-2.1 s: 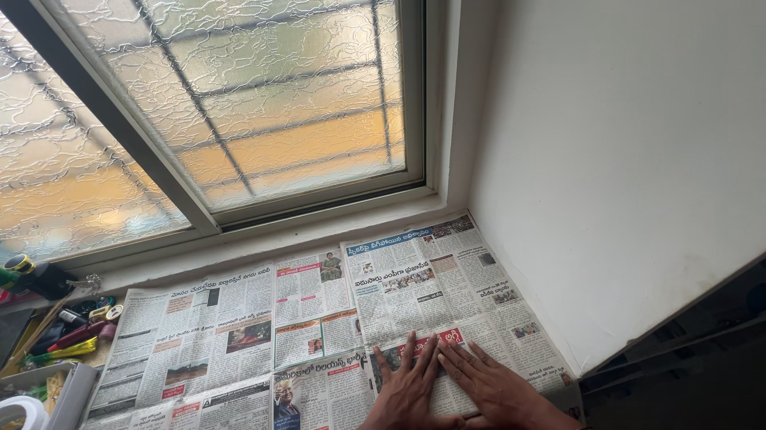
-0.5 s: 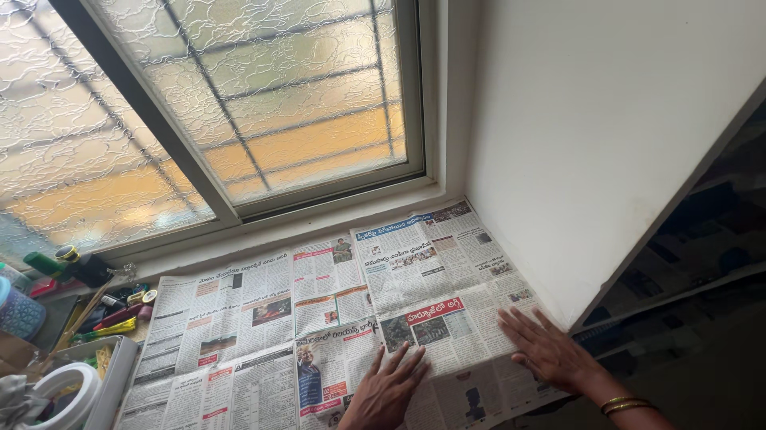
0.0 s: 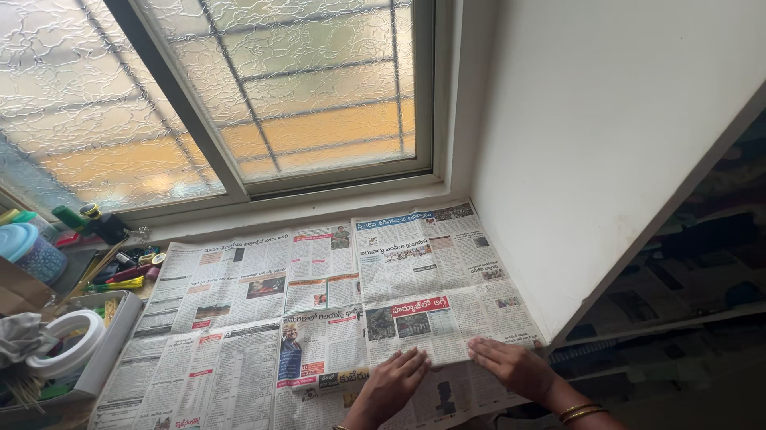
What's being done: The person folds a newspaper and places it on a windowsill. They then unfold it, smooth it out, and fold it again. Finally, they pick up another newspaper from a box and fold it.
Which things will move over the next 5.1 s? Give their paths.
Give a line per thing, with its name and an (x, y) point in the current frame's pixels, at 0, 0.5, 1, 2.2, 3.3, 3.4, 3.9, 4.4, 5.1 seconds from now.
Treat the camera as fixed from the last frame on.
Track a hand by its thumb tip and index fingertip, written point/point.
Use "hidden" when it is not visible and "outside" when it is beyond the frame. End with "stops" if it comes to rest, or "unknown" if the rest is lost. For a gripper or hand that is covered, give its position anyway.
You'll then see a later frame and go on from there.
newspaper sheet with blue and red headlines: (433, 287) (435, 286) (437, 282) (438, 275) (437, 279) (437, 279) (438, 280) (447, 281) (461, 284)
large open newspaper sheet with man's portrait: (245, 320) (245, 320) (245, 320) (245, 320) (245, 320) (245, 320) (245, 320) (268, 329) (290, 329)
left hand: (420, 375)/(426, 362) (386, 377)/(386, 375) (394, 364)/(385, 366) (394, 371)/(396, 362) (448, 353)/(449, 331) (443, 350)/(443, 324) (424, 366)/(397, 315) (352, 389)/(328, 334) outside/(316, 399)
right hand: (485, 365)/(471, 352) (532, 353)/(523, 343) (530, 337)/(528, 337) (521, 360)/(516, 346) (436, 342)/(439, 315) (428, 340)/(434, 310) (484, 336)/(501, 294) (494, 334)/(508, 290) outside/(339, 405)

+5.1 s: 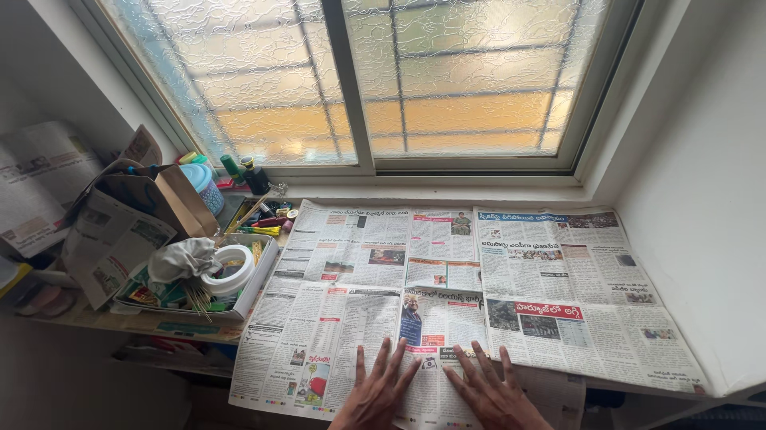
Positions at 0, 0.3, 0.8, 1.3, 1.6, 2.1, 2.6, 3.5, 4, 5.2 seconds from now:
large open newspaper sheet with man's portrait: (371, 293) (362, 290) (357, 285) (359, 282) (355, 279) (354, 275) (355, 278) (358, 277) (360, 277) (363, 271)
left hand: (413, 404)/(416, 356) (404, 405)/(407, 347) (387, 346)/(390, 308) (297, 331)/(296, 297) (333, 364)/(339, 318) (335, 354)/(346, 315) (393, 358)/(405, 331) (279, 348)/(288, 320) (251, 342)/(269, 328) (258, 331)/(269, 314)
right hand: (452, 416)/(449, 367) (436, 411)/(434, 354) (374, 355)/(383, 298) (397, 364)/(410, 307) (391, 360)/(401, 303) (473, 372)/(471, 336) (420, 362)/(406, 338) (502, 387)/(503, 378) (550, 380)/(540, 363) (566, 386)/(552, 369)

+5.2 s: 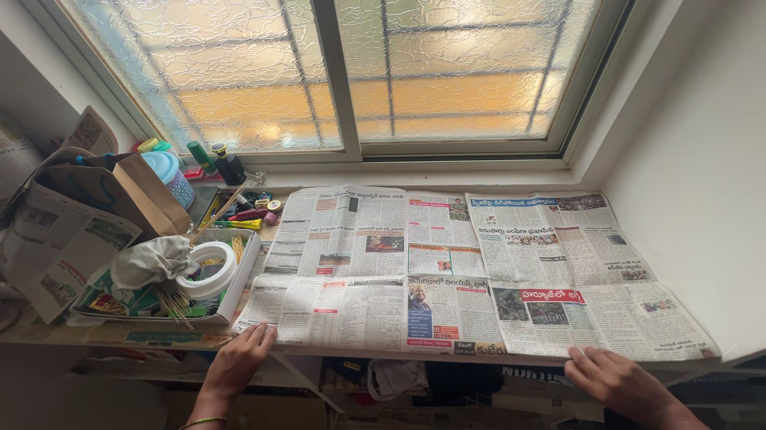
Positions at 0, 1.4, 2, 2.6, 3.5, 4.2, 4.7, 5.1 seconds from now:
left hand: (258, 346)/(269, 326) (441, 341)/(423, 300) (321, 312)/(299, 290) (313, 328)/(295, 297) (451, 357)/(436, 302) (340, 318)/(307, 296) (340, 325)/(309, 299) (336, 326)/(305, 299)
right hand: (588, 376)/(572, 360) (440, 339)/(468, 290) (532, 330)/(556, 293) (532, 330)/(554, 295) (474, 348)/(494, 299) (582, 325)/(622, 296) (513, 335)/(531, 292) (504, 336)/(525, 299)

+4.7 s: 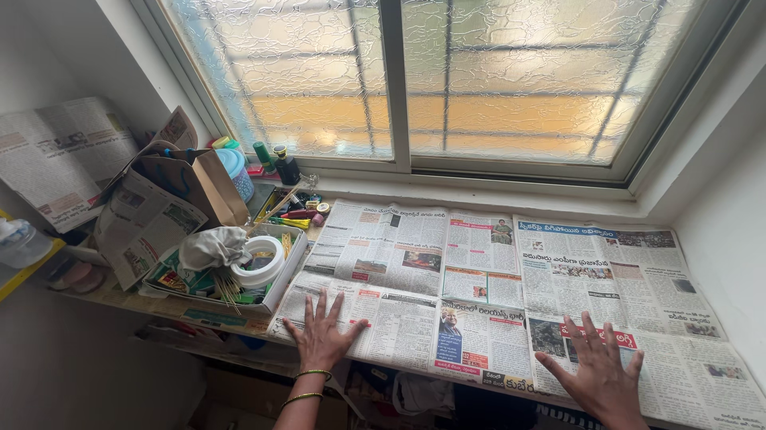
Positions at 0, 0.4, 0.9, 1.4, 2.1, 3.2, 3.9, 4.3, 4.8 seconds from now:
newspaper sheet with blue and red headlines: (615, 311) (609, 312) (605, 312) (619, 314) (639, 312) hidden hidden hidden hidden
large open newspaper sheet with man's portrait: (409, 288) (407, 288) (405, 288) (412, 289) (420, 288) (343, 298) stops
left hand: (366, 322)/(340, 292) (362, 321)/(337, 292) (358, 320)/(333, 293) (361, 322)/(338, 294) (424, 323)/(410, 294) outside outside outside outside
right hand: (542, 361)/(567, 320) (532, 361)/(560, 326) (530, 361)/(558, 327) (538, 361)/(567, 329) (550, 357)/(576, 324) (308, 395)/(313, 380) outside/(278, 426) outside outside

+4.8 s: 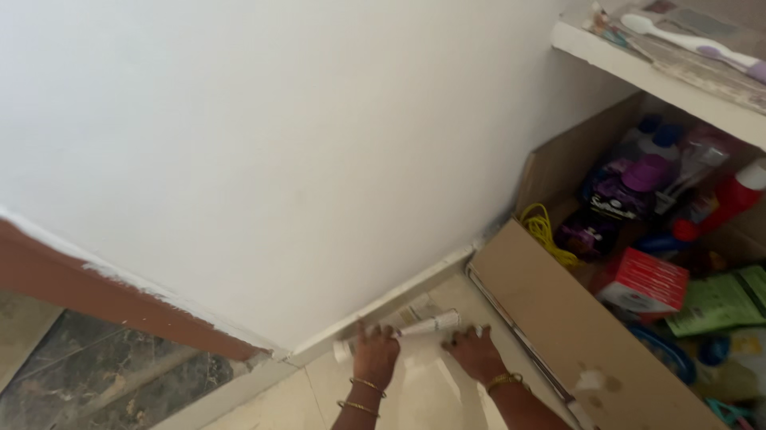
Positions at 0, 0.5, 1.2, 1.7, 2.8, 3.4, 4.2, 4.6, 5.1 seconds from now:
folded newspaper with big red advertisement: (405, 332) (431, 278) hidden hidden hidden hidden hidden hidden hidden
small dark bottle with cap: (542, 336) (487, 301) hidden hidden hidden hidden hidden hidden hidden
left hand: (390, 351)/(392, 346) (435, 312)/(438, 294) outside unknown
right hand: (467, 356)/(449, 343) (484, 308)/(488, 291) outside unknown

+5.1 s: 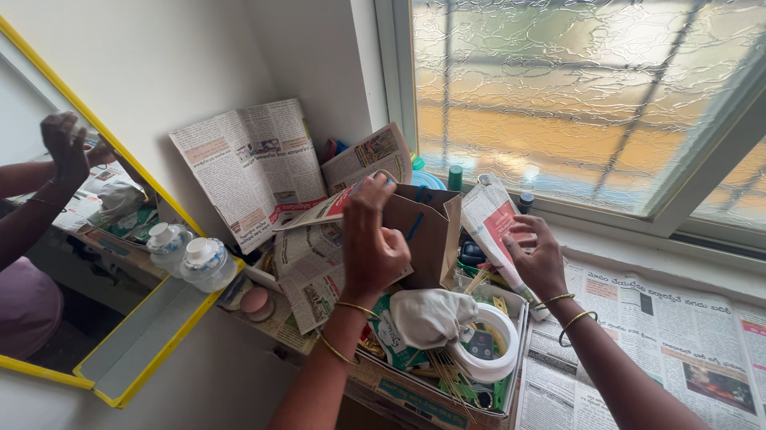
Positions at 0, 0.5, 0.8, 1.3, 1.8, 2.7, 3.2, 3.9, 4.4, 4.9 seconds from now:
folded newspaper with big red advertisement: (500, 233) (511, 240) (511, 240) (511, 240) (533, 243) outside (705, 334) outside stops
folded newspaper with red masthead and blue logo: (353, 179) (358, 158) (412, 113) (662, 298) (641, 353) (587, 365) stops
folded newspaper with red masthead and photos: (317, 269) (317, 269) (317, 269) (317, 269) (317, 269) (317, 269) (344, 265) (520, 174) (659, 344) (645, 343)
left hand: (380, 228)/(391, 183) (319, 158)/(322, 156) (385, 116)/(397, 94) (628, 412)/(667, 414) (488, 211)/(471, 180) (539, 158)/(544, 128) (363, 206)/(347, 199) (450, 58)/(465, 87) (618, 246)/(605, 243) (540, 129)/(513, 98)
right hand: (503, 239)/(514, 218) (430, 178)/(437, 157) (529, 119)/(487, 120) (743, 309)/(729, 292) (726, 329)/outside outside (614, 355)/(592, 332) (656, 311)/(646, 268) (754, 361)/(746, 357) (722, 305)/outside

